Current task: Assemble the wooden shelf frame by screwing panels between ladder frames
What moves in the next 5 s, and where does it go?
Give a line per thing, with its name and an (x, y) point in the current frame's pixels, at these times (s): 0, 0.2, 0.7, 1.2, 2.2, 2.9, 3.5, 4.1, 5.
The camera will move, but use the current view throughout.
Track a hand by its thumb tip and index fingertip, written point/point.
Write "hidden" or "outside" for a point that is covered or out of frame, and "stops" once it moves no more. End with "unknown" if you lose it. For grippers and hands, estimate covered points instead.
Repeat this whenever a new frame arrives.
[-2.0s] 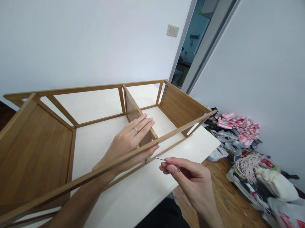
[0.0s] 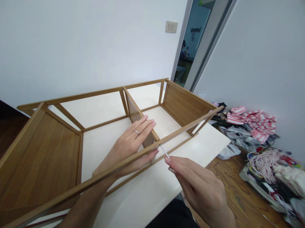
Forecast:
right hand: (176, 170)/(165, 162) (175, 171)/(165, 162) (178, 176)/(169, 161) (173, 162)/(170, 170) (188, 176)/(167, 157) (188, 173)/(170, 155) (188, 178)/(170, 157) (179, 183)/(167, 159) (180, 187)/(169, 159)

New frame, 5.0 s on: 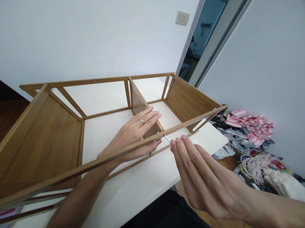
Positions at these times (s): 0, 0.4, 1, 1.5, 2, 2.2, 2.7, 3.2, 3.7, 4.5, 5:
silver hex key: (169, 141) (170, 143) (170, 143) (171, 143) (169, 142) (169, 142) (169, 142) (170, 148) (173, 143) (169, 146) (171, 144)
right hand: (182, 175)/(173, 149) (178, 154)/(175, 145) (173, 150)/(174, 142) (171, 150)/(173, 158) (169, 144)/(162, 169) (172, 143)/(160, 156) (169, 148)/(163, 140) (172, 157)/(162, 140) (177, 156)/(165, 153) (176, 160)/(165, 158) (178, 158)/(168, 153)

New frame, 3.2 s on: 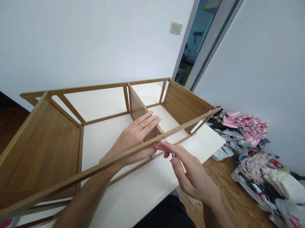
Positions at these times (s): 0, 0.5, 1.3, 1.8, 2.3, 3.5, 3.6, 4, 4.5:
right hand: (172, 159)/(162, 142) (176, 157)/(165, 155) (176, 161)/(165, 159) (178, 159)/(168, 155) (175, 160)/(167, 154) (172, 157)/(170, 149) (172, 157)/(171, 149) (168, 159)/(171, 157) (173, 156)/(174, 153)

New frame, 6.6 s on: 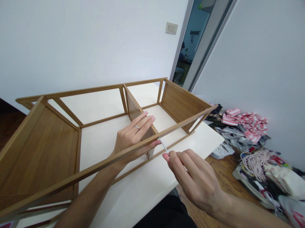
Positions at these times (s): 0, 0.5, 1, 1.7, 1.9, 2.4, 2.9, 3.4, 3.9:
right hand: (168, 158)/(168, 160) (169, 158)/(168, 162) (168, 158)/(170, 166) (168, 154)/(172, 170) (168, 154)/(171, 168) (169, 152)/(172, 167) (170, 147)/(167, 163) (170, 148)/(167, 165) (169, 145)/(160, 164)

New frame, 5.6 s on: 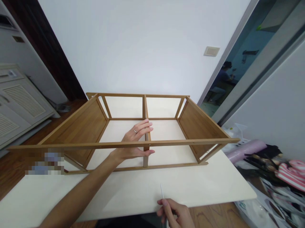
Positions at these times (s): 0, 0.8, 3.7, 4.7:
wooden three-tier shelf frame: (145, 124) (146, 130) (144, 127) (145, 131)
silver hex key: (163, 193) (166, 207) hidden hidden
left hand: (155, 150)/(154, 129) (146, 156)/(142, 127) (82, 132)/(90, 126) (149, 122)/(151, 106)
right hand: (162, 199)/(155, 206) (166, 213)/(161, 214) unknown

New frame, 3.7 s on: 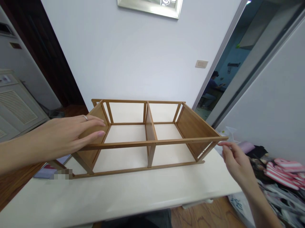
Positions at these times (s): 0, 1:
left hand: (100, 134)/(103, 129) (155, 125)/(154, 111)

